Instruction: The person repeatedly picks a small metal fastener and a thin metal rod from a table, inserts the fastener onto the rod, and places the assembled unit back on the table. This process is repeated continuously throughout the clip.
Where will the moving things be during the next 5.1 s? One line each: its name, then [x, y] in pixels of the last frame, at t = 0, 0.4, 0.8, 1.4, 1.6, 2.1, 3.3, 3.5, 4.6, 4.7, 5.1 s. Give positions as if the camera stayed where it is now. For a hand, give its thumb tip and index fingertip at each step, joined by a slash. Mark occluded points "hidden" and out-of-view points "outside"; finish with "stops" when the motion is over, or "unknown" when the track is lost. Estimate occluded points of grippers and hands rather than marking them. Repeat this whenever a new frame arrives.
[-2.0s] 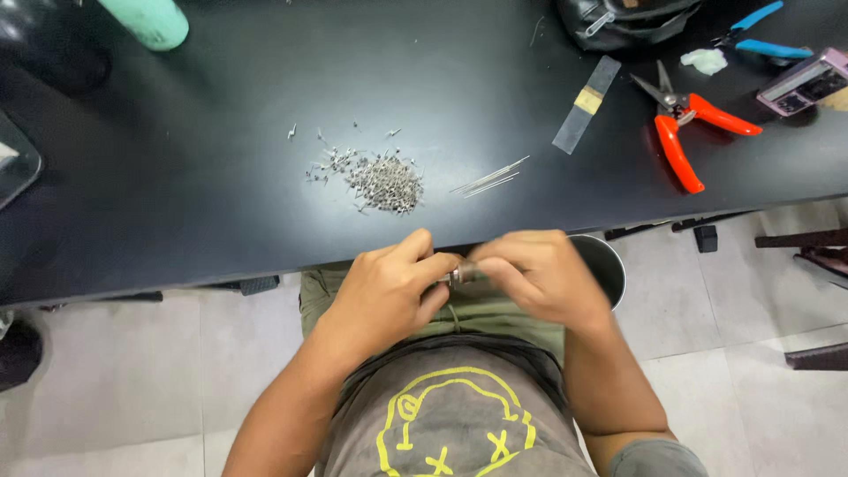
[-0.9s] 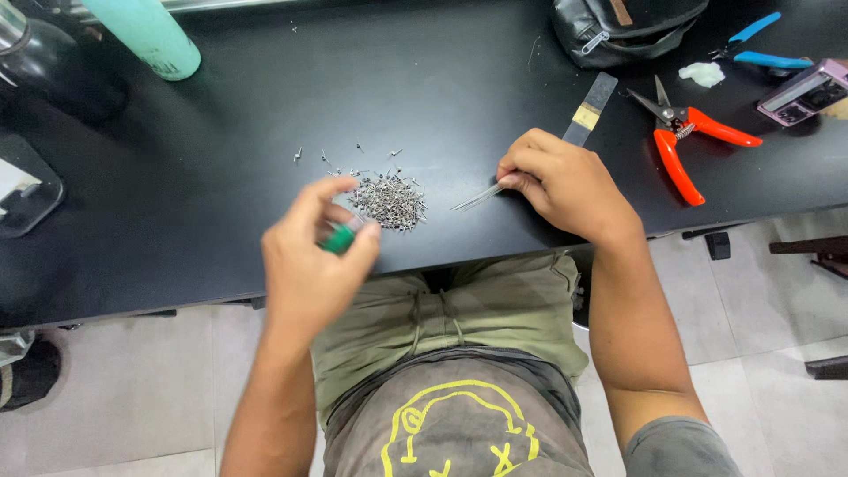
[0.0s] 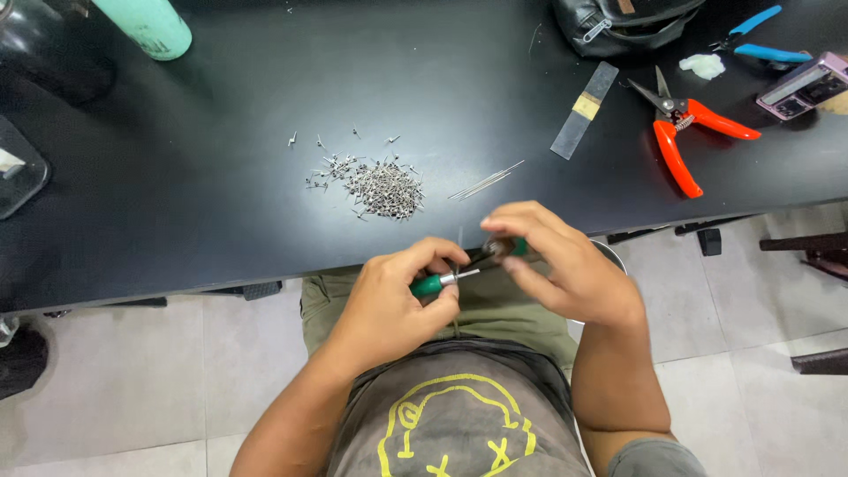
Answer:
green-handled winding tool with metal barrel: [506, 246] [479, 272] [481, 284] [475, 287] [473, 280] [473, 277] [501, 241] [506, 235] [468, 279] stops
thin metal wire: [458, 262] [452, 274] [456, 272] [451, 298] [458, 282] [455, 278] hidden hidden hidden hidden hidden
thin metal wire: hidden hidden hidden hidden hidden hidden [471, 276] [459, 265] [452, 296] [454, 266] [455, 275]
left hand: [450, 291]/[464, 264] [449, 295]/[451, 266] [454, 303]/[456, 266] [437, 289]/[451, 286] [439, 291]/[466, 264] [439, 289]/[459, 234] [456, 300]/[475, 276] [452, 295]/[463, 265] [440, 282]/[455, 269] [443, 275]/[460, 236] [440, 278]/[461, 240]
right hand: [506, 259]/[487, 231] [489, 279]/[485, 280] [486, 257]/[500, 301] [475, 300]/[466, 284] [478, 259]/[492, 295] [480, 275]/[469, 275] [487, 245]/[484, 250] [503, 249]/[479, 223] [474, 287]/[464, 281] [484, 257]/[487, 285] [478, 259]/[486, 290]

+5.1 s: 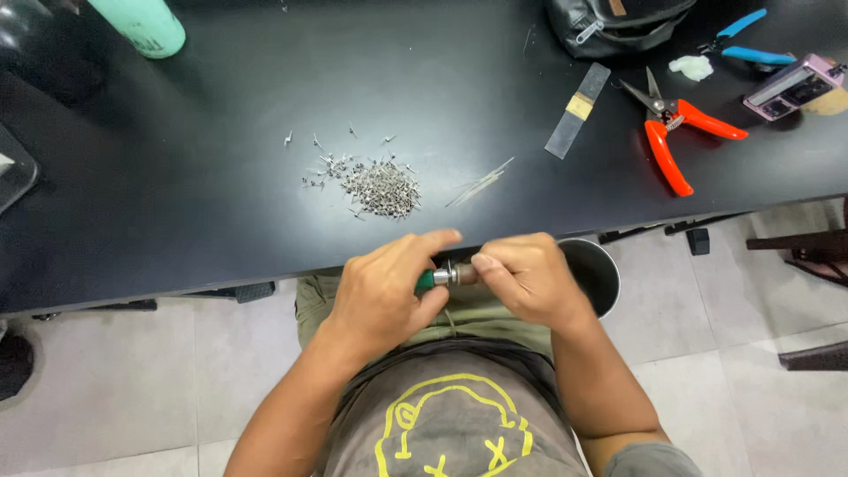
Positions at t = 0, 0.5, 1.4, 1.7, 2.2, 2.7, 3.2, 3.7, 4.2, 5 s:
green-handled tool with thin metal pin: [433, 278] [435, 280] [419, 274] [441, 290] [430, 275] [431, 287] [443, 284] [439, 282] [440, 281] [383, 253]
green-handled winding tool with metal barrel: [468, 274] [468, 276] hidden hidden [495, 257] [473, 281] [473, 279] [476, 277] [472, 273] hidden
thin metal wire: hidden hidden hidden [469, 284] [449, 267] [455, 283] [455, 295] [459, 277] [458, 274] hidden
left hand: [436, 275]/[458, 237] [434, 281]/[454, 230] [443, 280]/[455, 252] [464, 298]/[479, 275] [450, 282]/[452, 255] [450, 297]/[452, 270] [441, 285]/[454, 274] [442, 286]/[468, 244] [440, 285]/[461, 232] [416, 249]/[413, 221]
right hand: [475, 256]/[483, 287] [473, 259]/[477, 295] [486, 188]/[494, 192] [475, 267]/[480, 269] [496, 266]/[484, 242] [486, 287]/[477, 293] [479, 286]/[467, 278] [481, 258]/[493, 288] [482, 264]/[468, 276] [496, 162]/[501, 168]

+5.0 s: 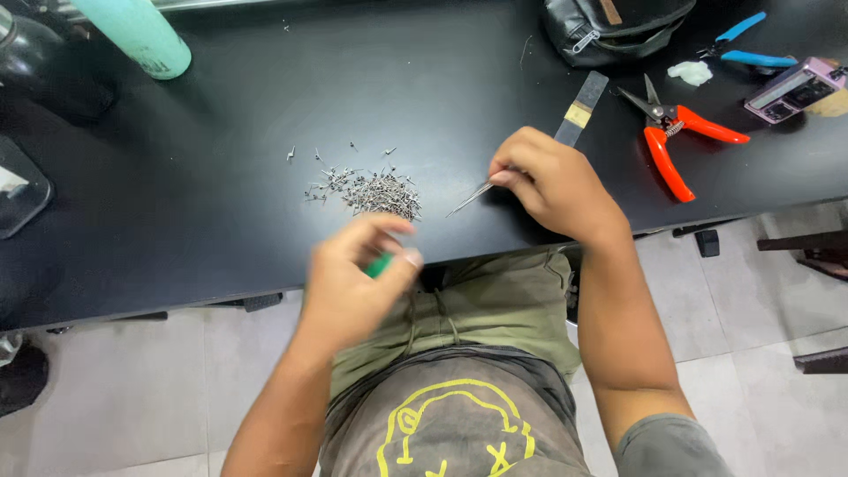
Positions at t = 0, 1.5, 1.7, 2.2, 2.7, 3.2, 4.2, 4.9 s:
green-handled tool with thin metal pin: [382, 264] [441, 292] [442, 292] [436, 292] [444, 298] [357, 226] [435, 303] [436, 298]
green-handled winding tool with metal barrel: hidden [479, 287] [473, 290] [473, 283] [476, 293] [553, 171] [500, 243] [477, 292]
thin metal wire: [474, 196] [459, 281] [452, 302] [454, 298] [464, 293] hidden hidden hidden
thin metal wire: hidden hidden hidden hidden hidden hidden [462, 271] [462, 316]
left hand: [414, 260]/[411, 232] [457, 306]/[454, 271] [437, 295]/[441, 293] [443, 292]/[460, 273] [443, 301]/[466, 255] [387, 217]/[370, 186] [452, 307]/[466, 278] [450, 309]/[451, 274]
right hand: [492, 171]/[498, 177] [487, 263]/[493, 305] [473, 295]/[464, 284] [478, 291]/[472, 275] [480, 275]/[479, 304] [521, 179]/[511, 162] [491, 257]/[469, 235] [483, 293]/[481, 291]

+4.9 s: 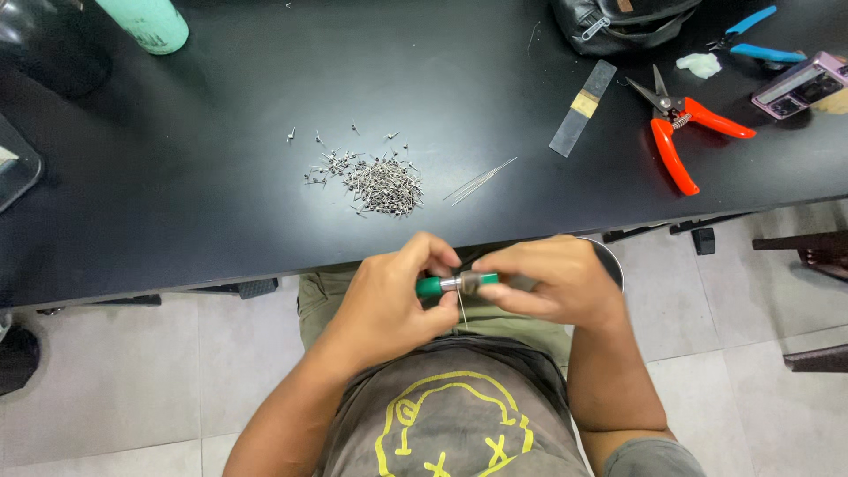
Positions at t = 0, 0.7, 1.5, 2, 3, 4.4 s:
green-handled tool with thin metal pin: [436, 286] [442, 281] [438, 277] [352, 208] [431, 279] [442, 280]
green-handled winding tool with metal barrel: [478, 281] [474, 273] [477, 269] [515, 168] [510, 230] [473, 272]
thin metal wire: [462, 305] [452, 289] [459, 270] hidden hidden hidden
left hand: [450, 298]/[452, 262] [436, 279]/[450, 276] [439, 280]/[463, 222] [387, 197]/[362, 169] [448, 286]/[461, 259] [439, 278]/[453, 272]
right hand: [484, 283]/[482, 281] [479, 270]/[467, 264] [483, 271]/[474, 267] [498, 182]/[495, 166] [509, 238]/[489, 220] [480, 256]/[472, 265]

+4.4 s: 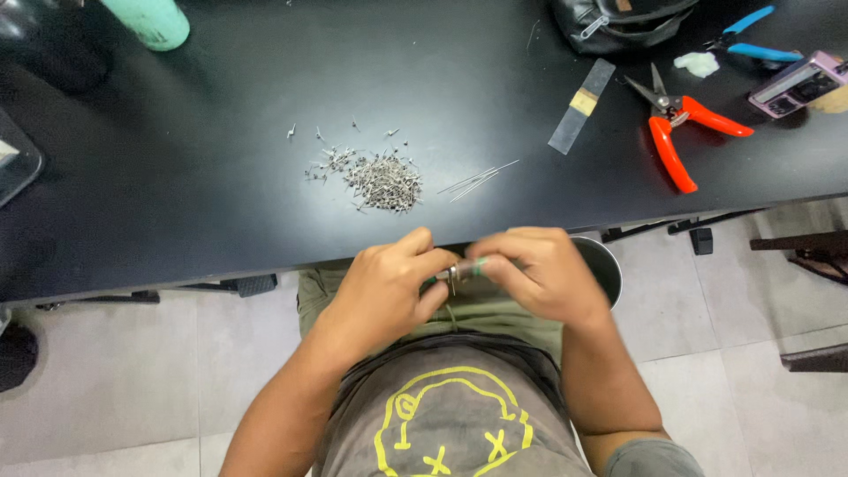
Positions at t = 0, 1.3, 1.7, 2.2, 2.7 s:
green-handled tool with thin metal pin: [441, 276] [352, 209] [410, 264] [440, 286] [429, 277]
green-handled winding tool with metal barrel: [472, 268] hidden hidden hidden [500, 247]
thin metal wire: hidden hidden [472, 184] [469, 269] [452, 278]
left hand: [438, 274]/[452, 268] [393, 199]/[367, 173] [433, 264]/[439, 232] [456, 293]/[476, 259] [447, 287]/[453, 248]
right hand: [479, 252]/[471, 261] [492, 170]/[495, 168] [490, 169]/[498, 169] [480, 235]/[486, 240] [499, 261]/[484, 235]

